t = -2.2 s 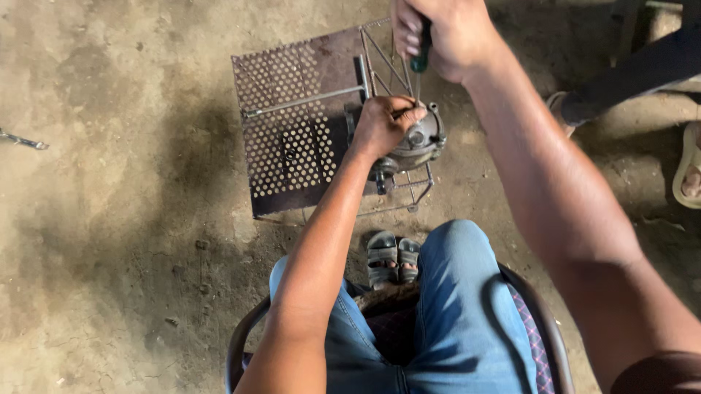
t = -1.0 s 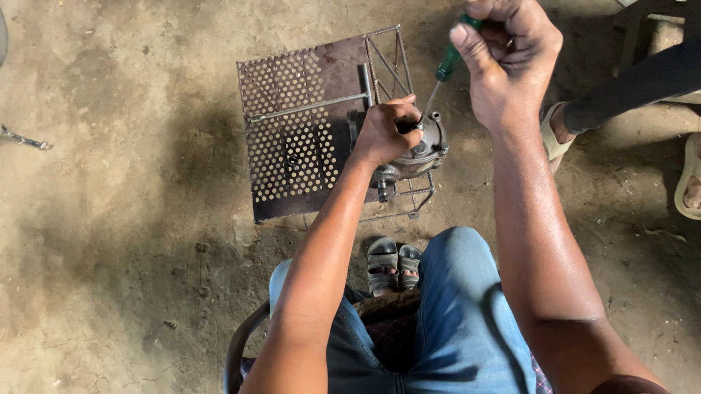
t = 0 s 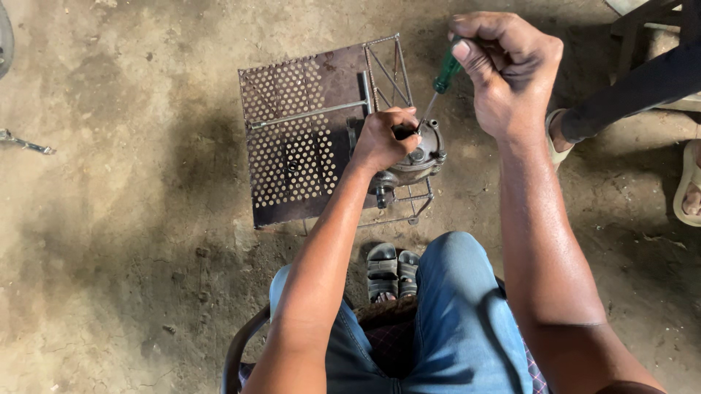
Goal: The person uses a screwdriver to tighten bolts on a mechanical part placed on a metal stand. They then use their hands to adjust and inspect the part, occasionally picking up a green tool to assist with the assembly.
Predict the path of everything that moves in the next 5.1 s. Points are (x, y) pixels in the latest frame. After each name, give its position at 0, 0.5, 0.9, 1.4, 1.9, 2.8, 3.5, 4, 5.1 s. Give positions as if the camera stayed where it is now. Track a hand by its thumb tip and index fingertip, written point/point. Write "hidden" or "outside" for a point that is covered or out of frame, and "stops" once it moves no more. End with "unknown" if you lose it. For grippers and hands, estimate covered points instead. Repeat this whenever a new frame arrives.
left hand: (416, 137)/(415, 126) (402, 130)/(411, 124) (404, 132)/(408, 130) (404, 133)/(409, 127) (405, 132)/(410, 126) (407, 132)/(411, 125) (411, 134)/(412, 124) stops
right hand: (450, 40)/(460, 25) (456, 33)/(466, 24) (435, 41)/(449, 19) (441, 36)/(446, 21) (440, 31)/(448, 21) (435, 53)/(449, 29) (440, 37)/(446, 18) (438, 38)/(440, 24) (428, 36)/(439, 24)

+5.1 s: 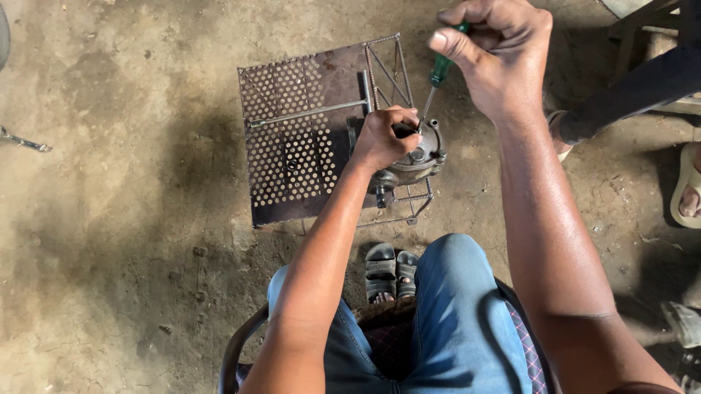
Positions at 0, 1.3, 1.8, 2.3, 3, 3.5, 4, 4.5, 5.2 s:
green-handled screwdriver: (437, 78) (437, 76) (440, 69) (503, 112) (412, 271) (418, 269) (422, 266) stops
left hand: (416, 137)/(416, 125) (403, 134)/(414, 124) (406, 133)/(413, 127) (388, 108)/(396, 100) (386, 136)/(381, 127) (392, 141)/(377, 128) (383, 143)/(383, 131) (387, 143)/(379, 132) (378, 137)/(379, 132)
right hand: (434, 34)/(445, 22) (440, 33)/(451, 13) (432, 43)/(449, 15) (492, 109)/(488, 104) (355, 304)/(354, 292) (362, 300)/(354, 291) (371, 297)/(373, 293) (370, 296)/(365, 288) (371, 294)/(369, 288)

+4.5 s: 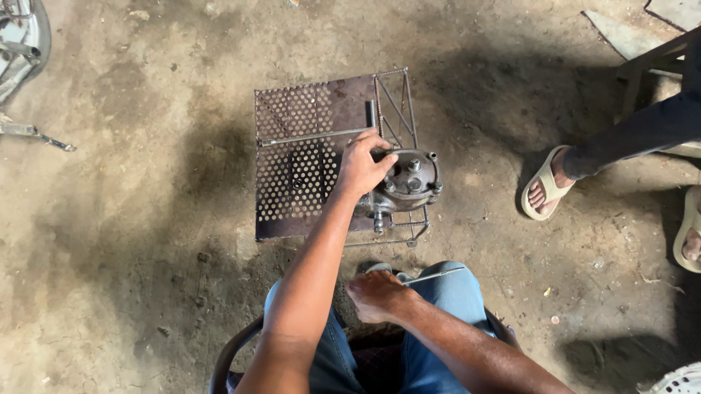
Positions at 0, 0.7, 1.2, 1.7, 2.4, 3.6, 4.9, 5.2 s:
left hand: (392, 159)/(386, 148) (384, 153)/(386, 148) (388, 158)/(387, 153) (386, 157)/(381, 154) (391, 185)/(390, 176) (391, 186)/(386, 177) (392, 187)/(387, 181) (398, 183)/(398, 179)

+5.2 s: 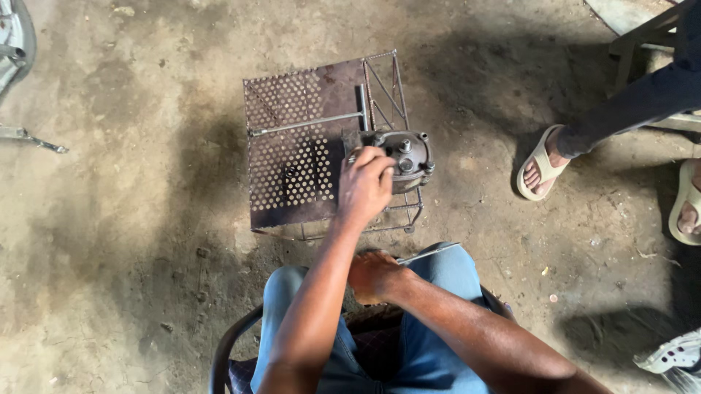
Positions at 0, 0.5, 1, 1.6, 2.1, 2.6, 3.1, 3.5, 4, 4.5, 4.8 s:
green-handled screwdriver: (415, 258) (400, 238) (330, 176) (322, 153) stops
left hand: (392, 169)/(391, 165) (349, 170)/(352, 163) (330, 192)/(331, 186) (325, 155)/(313, 152) (382, 151)/(360, 114) (409, 187)/(390, 127) stops
right hand: (368, 290)/(365, 283) (352, 248)/(351, 235) (439, 170)/(439, 168) (433, 171)/(432, 158) (433, 169)/(430, 155) (432, 169)/(435, 162) (431, 167)/(435, 158) (430, 167)/(433, 160) (429, 170)/(436, 161) (435, 169)/(435, 161) (435, 173)/(434, 160)

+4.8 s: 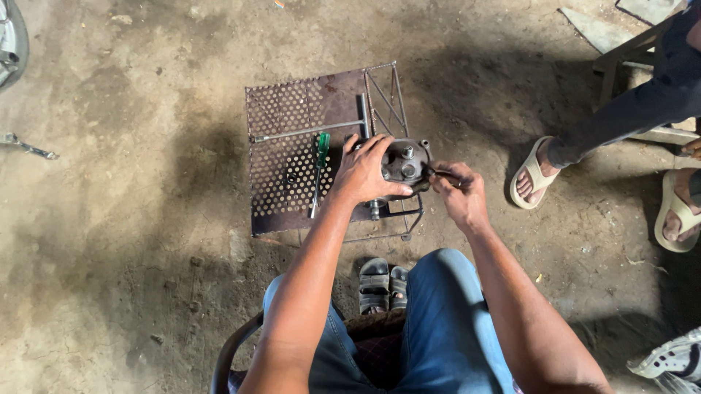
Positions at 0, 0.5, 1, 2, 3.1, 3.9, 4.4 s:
left hand: (409, 195)/(390, 137) (410, 198)/(390, 138) (410, 197)/(390, 138) (408, 193)/(391, 134) (398, 172)/(390, 167) (299, 180)/(288, 169) (300, 178)/(290, 172)

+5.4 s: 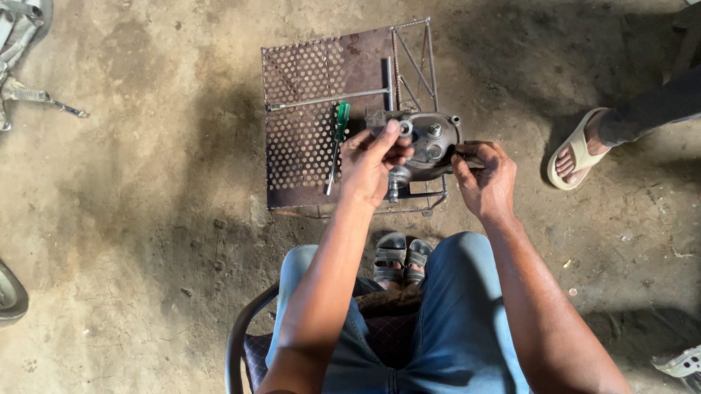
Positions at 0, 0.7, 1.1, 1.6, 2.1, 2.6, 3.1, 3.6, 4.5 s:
small steel hex nut: (405, 128) (438, 126) stops
left hand: (393, 128)/(398, 133) (439, 137)/(441, 116) (438, 137)/(441, 114) (442, 137)/(438, 114) (443, 138)/(437, 115) (447, 141)/(447, 114) (437, 140)/(436, 119) stops

